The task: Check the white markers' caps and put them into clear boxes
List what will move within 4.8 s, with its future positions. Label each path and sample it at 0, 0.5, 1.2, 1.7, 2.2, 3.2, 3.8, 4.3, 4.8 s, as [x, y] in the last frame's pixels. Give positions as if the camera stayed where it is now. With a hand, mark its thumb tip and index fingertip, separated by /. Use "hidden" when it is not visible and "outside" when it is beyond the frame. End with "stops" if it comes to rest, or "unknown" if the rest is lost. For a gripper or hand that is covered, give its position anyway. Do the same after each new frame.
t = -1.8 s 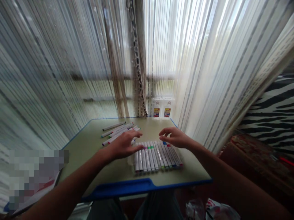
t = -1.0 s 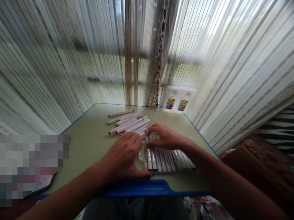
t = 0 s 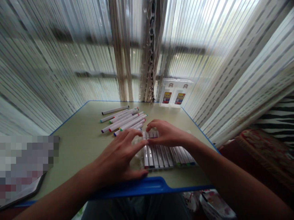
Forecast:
left hand: [144, 169]/[149, 144] [146, 169]/[152, 161] [147, 171]/[157, 160] [148, 168]/[162, 161] [155, 169]/[167, 165] [153, 167]/[168, 164] [176, 166]/[170, 160] [175, 163]/[169, 159] [175, 162]/[169, 157]
right hand: [147, 142]/[147, 134] [151, 137]/[150, 133] [154, 133]/[154, 133] [156, 132]/[155, 133] [158, 131]/[157, 133] [161, 128]/[162, 133] [169, 126]/[169, 132] [170, 125]/[171, 130] [171, 125]/[171, 131]

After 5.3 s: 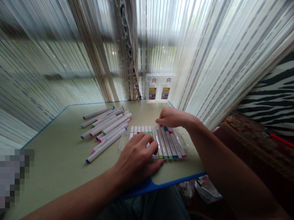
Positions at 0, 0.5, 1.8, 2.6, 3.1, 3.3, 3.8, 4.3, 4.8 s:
clear plastic case filled with white markers: [155, 142] [155, 142] [155, 142] [155, 142] [155, 142] [155, 142] [158, 140] [164, 139] [159, 131]
left hand: [160, 159]/[154, 155] [159, 159]/[155, 155] [160, 158]/[154, 153] [130, 131]/[126, 137] [121, 133]/[121, 132] [122, 133]/[123, 131] [126, 128]/[127, 128] [140, 126]/[148, 124] [145, 129]/[153, 126]
right hand: [158, 122]/[161, 127] [161, 118]/[166, 125] [164, 117]/[170, 124] [165, 114]/[171, 121] [172, 118]/[176, 128] [175, 120]/[177, 124] [179, 116]/[179, 116] [157, 134]/[170, 109] [154, 137]/[160, 112]

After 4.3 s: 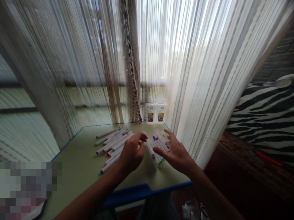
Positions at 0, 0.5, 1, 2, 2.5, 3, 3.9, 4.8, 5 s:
clear plastic case filled with white markers: [156, 149] [154, 144] [149, 148] [136, 141] [137, 143] [137, 143] [133, 136] [142, 140] [143, 141]
left hand: [143, 143]/[148, 141] [146, 145]/[152, 143] [138, 139]/[134, 134] [126, 134]/[126, 130] [126, 137]/[124, 135] [125, 137]/[124, 135] [128, 139]/[137, 134] [135, 146]/[132, 133] [136, 145]/[131, 135]
right hand: [154, 149]/[163, 131] [153, 152]/[156, 133] [153, 150]/[155, 139] [145, 135]/[145, 128] [147, 138]/[147, 132] [147, 138]/[148, 129] [141, 146]/[138, 134] [149, 138]/[156, 130] [149, 139]/[155, 132]

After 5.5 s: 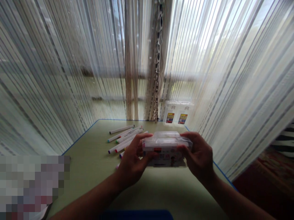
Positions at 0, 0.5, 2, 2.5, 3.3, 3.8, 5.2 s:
clear plastic case filled with white markers: [166, 149] [166, 149] [159, 142] [159, 141] [160, 142] [160, 151] [156, 141]
left hand: [157, 153]/[152, 138] [157, 154]/[152, 138] [144, 137]/[148, 130] [143, 136]/[148, 131] [145, 137]/[148, 131] [146, 136]/[148, 142] [149, 139]/[148, 134]
right hand: [176, 145]/[181, 138] [176, 145]/[181, 138] [176, 137]/[169, 142] [175, 139]/[168, 140] [176, 135]/[167, 137] [174, 135]/[165, 144] [165, 145]/[164, 137]

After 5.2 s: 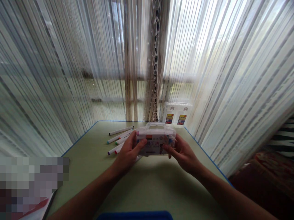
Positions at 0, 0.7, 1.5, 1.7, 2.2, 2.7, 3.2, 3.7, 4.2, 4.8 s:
clear plastic case filled with white markers: [155, 141] [156, 142] [157, 140] [158, 141] [160, 143] [162, 139] [155, 143] [149, 142] [152, 147] [150, 154]
left hand: [148, 139]/[147, 135] [142, 137]/[147, 132] [141, 138]/[145, 130] [142, 138]/[145, 131] [143, 138]/[143, 131] [147, 141]/[146, 133] [166, 167]/[147, 129] [148, 159]/[151, 131] [150, 142]/[149, 138] [138, 132]/[144, 139]
right hand: [164, 145]/[163, 137] [169, 140]/[164, 138] [172, 142]/[165, 137] [172, 140]/[165, 136] [172, 137]/[165, 136] [175, 136]/[174, 130] [163, 155]/[157, 139] [163, 156]/[156, 143] [167, 144]/[159, 142] [166, 164]/[154, 148]

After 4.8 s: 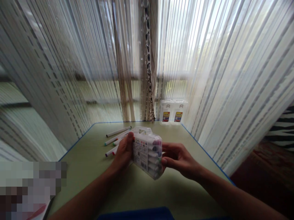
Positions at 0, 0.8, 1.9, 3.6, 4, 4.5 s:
clear plastic case filled with white markers: [147, 153] [151, 143] [154, 138] [156, 137] [151, 139] [163, 137]
left hand: [134, 132]/[141, 138] [139, 138]/[144, 137] [148, 143]/[145, 133] unknown
right hand: [162, 161]/[150, 147] [165, 135]/[157, 136] [162, 141]/[160, 134] [156, 157]/[158, 134] [167, 136]/[167, 127] [176, 142]/[171, 134]

